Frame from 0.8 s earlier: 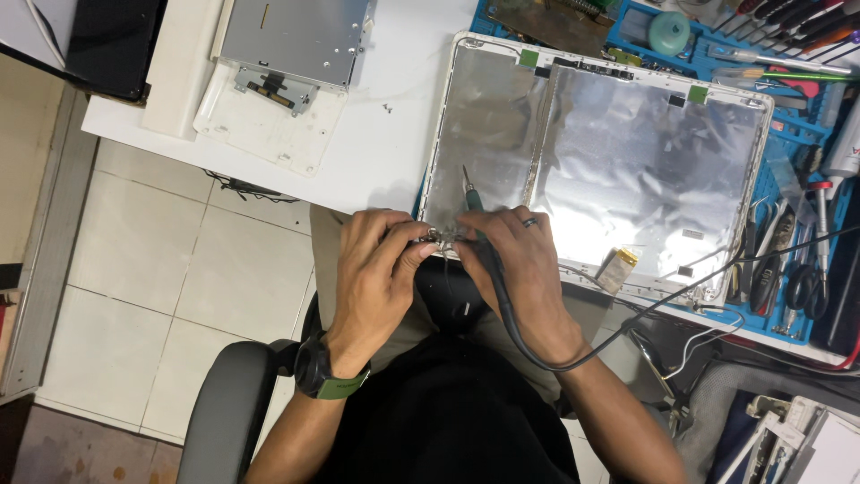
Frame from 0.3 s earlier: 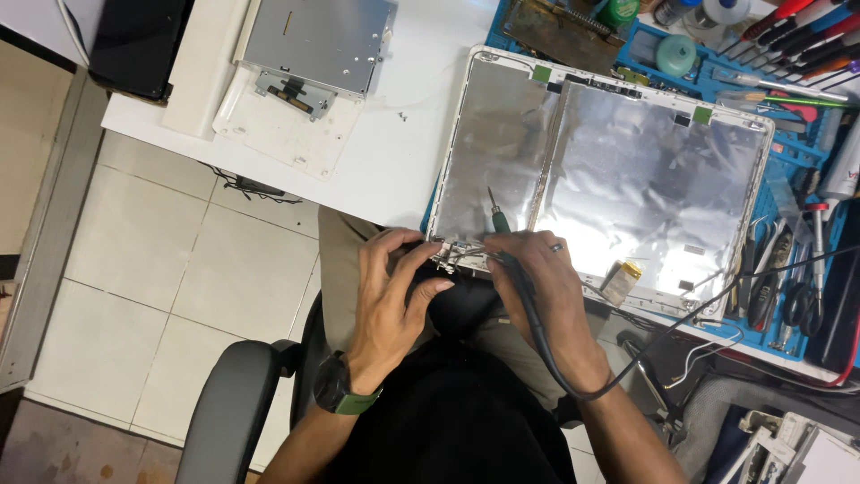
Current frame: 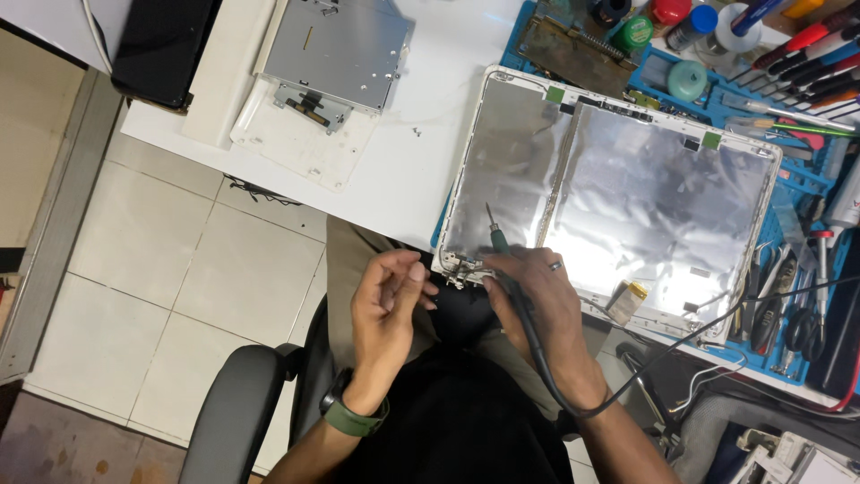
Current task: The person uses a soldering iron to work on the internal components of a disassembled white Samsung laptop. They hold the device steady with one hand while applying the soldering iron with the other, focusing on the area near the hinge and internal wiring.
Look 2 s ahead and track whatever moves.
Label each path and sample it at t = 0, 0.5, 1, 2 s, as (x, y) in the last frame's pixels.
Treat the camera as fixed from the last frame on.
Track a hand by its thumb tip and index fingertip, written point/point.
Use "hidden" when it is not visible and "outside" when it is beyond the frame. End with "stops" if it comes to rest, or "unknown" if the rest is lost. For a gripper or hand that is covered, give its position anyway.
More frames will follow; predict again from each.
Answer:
green-handled soldering iron: (507, 266) (491, 264) (504, 258) (486, 320)
small metal laptop hinge: (464, 272) (460, 279) (460, 273) (465, 232)
left hand: (418, 270)/(417, 258) (447, 287)/(456, 269) (454, 282)/(461, 266) (442, 263)/(435, 251)
right hand: (489, 279)/(486, 266) (480, 276)/(474, 262) (488, 275)/(484, 258) (474, 317)/(479, 301)

